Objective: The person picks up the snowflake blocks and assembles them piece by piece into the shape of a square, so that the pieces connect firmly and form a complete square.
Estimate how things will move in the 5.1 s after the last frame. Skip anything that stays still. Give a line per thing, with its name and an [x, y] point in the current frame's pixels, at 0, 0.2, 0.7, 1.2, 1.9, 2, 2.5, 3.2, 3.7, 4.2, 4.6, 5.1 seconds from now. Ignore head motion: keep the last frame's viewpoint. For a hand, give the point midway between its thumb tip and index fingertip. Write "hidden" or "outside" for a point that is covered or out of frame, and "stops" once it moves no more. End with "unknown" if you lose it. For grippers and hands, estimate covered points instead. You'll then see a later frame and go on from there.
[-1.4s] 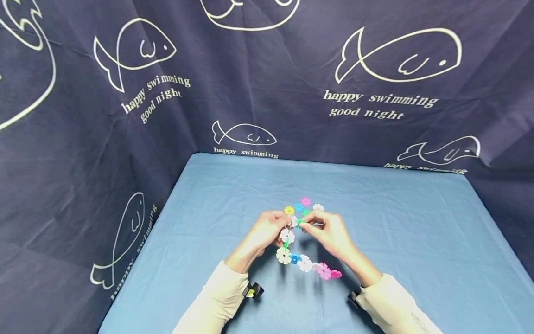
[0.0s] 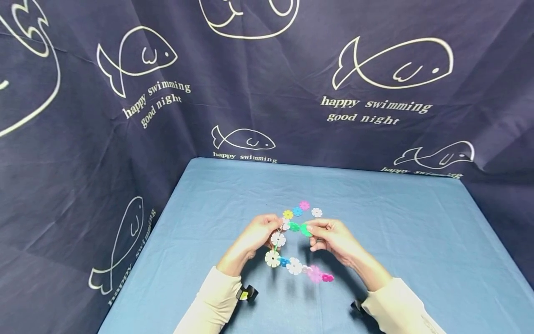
multicolored snowflake block assembly: [274, 257] [274, 258] [270, 255] [273, 259] [278, 267] [281, 268] [288, 275] [288, 287] [283, 285] stops
green snowflake block: [295, 226] [294, 227] [292, 224] [296, 228] [296, 233] [296, 230] [299, 236] [288, 243] [283, 240] stops
green snowflake block: [306, 230] [306, 230] [305, 231] [304, 231] [304, 238] [305, 235] [307, 238] [298, 241] [292, 237] stops
white snowflake block: [317, 212] [317, 212] [317, 212] [317, 212] [317, 212] [317, 212] [317, 212] [317, 212] [317, 212] [304, 224] [303, 233] [303, 236]
magenta snowflake block: [327, 277] [327, 279] [323, 276] [328, 280] [329, 284] [333, 280] [340, 278] [337, 274] [330, 270] [330, 270] [332, 273] [333, 276]
left hand: [289, 228] [288, 228] [285, 224] [289, 229] [295, 232] [295, 233] [296, 230] [301, 241] [296, 237] stops
right hand: [309, 229] [308, 229] [307, 230] [307, 229] [307, 234] [306, 233] [310, 232] [305, 234] [322, 213] [312, 225] [311, 236] [310, 237]

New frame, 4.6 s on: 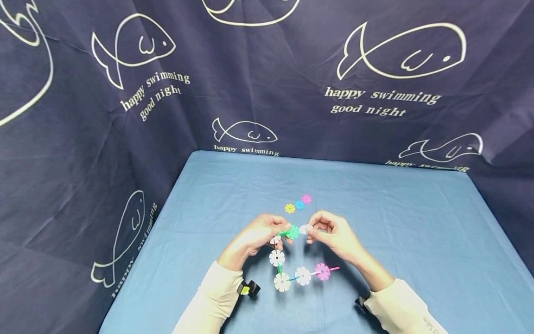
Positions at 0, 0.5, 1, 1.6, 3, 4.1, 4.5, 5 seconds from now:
green snowflake block: [294, 232] [295, 235] [297, 237] [297, 234] [283, 234] [285, 234] [287, 235] [281, 235]
white snowflake block: [305, 229] [306, 232] [307, 235] [302, 230] [291, 227] [294, 226] [296, 229] [290, 226]
pink snowflake block: [306, 199] [306, 199] [306, 199] [306, 199] [307, 201] [305, 224] [304, 228] [298, 223]
magenta snowflake block: [335, 269] [335, 272] [337, 275] [331, 267] [324, 256] [327, 256] [326, 262] [324, 254]
right hand: [313, 231] [312, 233] [310, 237] [307, 231] [313, 204] [309, 221] [307, 225] [301, 213]

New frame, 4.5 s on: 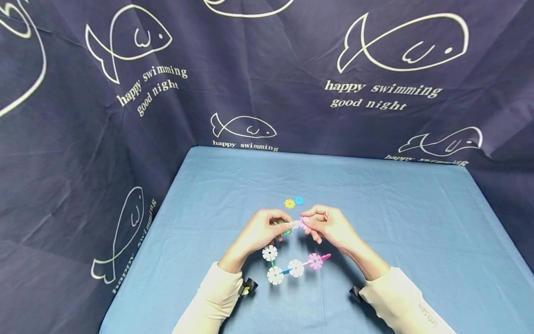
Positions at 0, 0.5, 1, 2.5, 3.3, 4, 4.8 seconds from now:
multicolored snowflake block assembly: [276, 274] [275, 273] [271, 271] [300, 274] [309, 275] [299, 264] [293, 267]
green snowflake block: [287, 231] [282, 230] [275, 228] [278, 224] [281, 227] [277, 242] [271, 242]
white snowflake block: [296, 225] [290, 222] [280, 220] [285, 217] [288, 221] [275, 231] [271, 232]
pink snowflake block: [305, 224] [298, 219] [289, 216] [293, 212] [294, 216] [276, 223] [273, 224]
blue snowflake block: [299, 200] [299, 200] [303, 204] [301, 217] [302, 219] [285, 221] [281, 222]
yellow snowflake block: [290, 203] [290, 203] [290, 203] [290, 203] [290, 203] [290, 203] [295, 214]
magenta snowflake block: [326, 257] [324, 250] [316, 244] [315, 237] [309, 227] [304, 220] [304, 217]
left hand: [299, 227] [293, 226] [284, 223] [295, 215] [297, 217] [282, 223] [277, 222]
right hand: [307, 221] [301, 208] [306, 205] [309, 220] [307, 220] [301, 209] unknown

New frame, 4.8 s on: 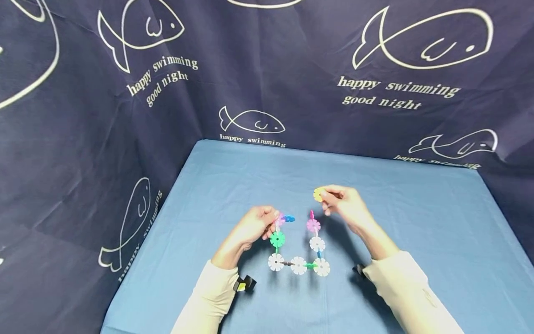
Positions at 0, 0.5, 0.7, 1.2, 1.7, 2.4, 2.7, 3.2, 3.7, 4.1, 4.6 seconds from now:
multicolored snowflake block assembly: [300, 265] [303, 267] [303, 269] [314, 269] [315, 267] [322, 275] [329, 295] [329, 294] [318, 282] [317, 281] [311, 281]
green snowflake block: [277, 250] [280, 252] [281, 252] [290, 255] [291, 254] [297, 264] [301, 295] [301, 294] [292, 271] [292, 270] [286, 268]
green snowflake block: [278, 239] [281, 241] [282, 241] [289, 243] [291, 242] [295, 253] [294, 283] [294, 281] [290, 260] stops
white snowflake block: [278, 229] [281, 230] [282, 231] [288, 232] [290, 231] [292, 242] [289, 272] [287, 269] hidden hidden hidden
pink snowflake block: [280, 221] [284, 221] [285, 222] [290, 222] [290, 221] [290, 231] [283, 261] [282, 259] hidden hidden hidden
blue snowflake block: [289, 219] [293, 219] [295, 220] [299, 222] [300, 220] [300, 231] [292, 255] [291, 253] hidden hidden hidden
yellow snowflake block: [303, 213] [307, 220] [306, 221] [308, 222] [310, 219] [312, 228] [301, 249] [302, 248] [308, 236] [310, 236] hidden
magenta snowflake block: [312, 215] [314, 228] [315, 229] [317, 221] [319, 213] [326, 216] [313, 227] [312, 228] [317, 228] stops
left hand: [285, 220] [290, 218] [291, 219] [296, 220] [297, 220] [296, 225] [319, 224] [314, 221] [319, 228] [320, 230] [321, 232]

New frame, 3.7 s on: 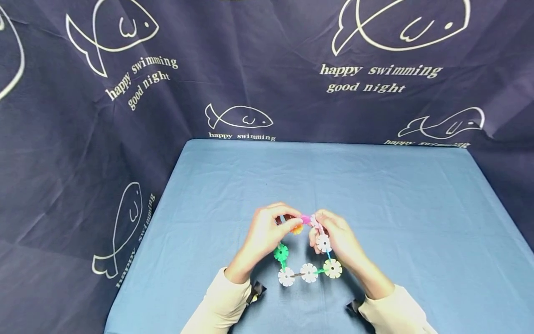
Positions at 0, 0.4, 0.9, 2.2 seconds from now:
green snowflake block: [284, 264] [283, 264] [277, 262] [279, 253]
green snowflake block: [281, 253] [282, 252] [279, 252] [279, 242]

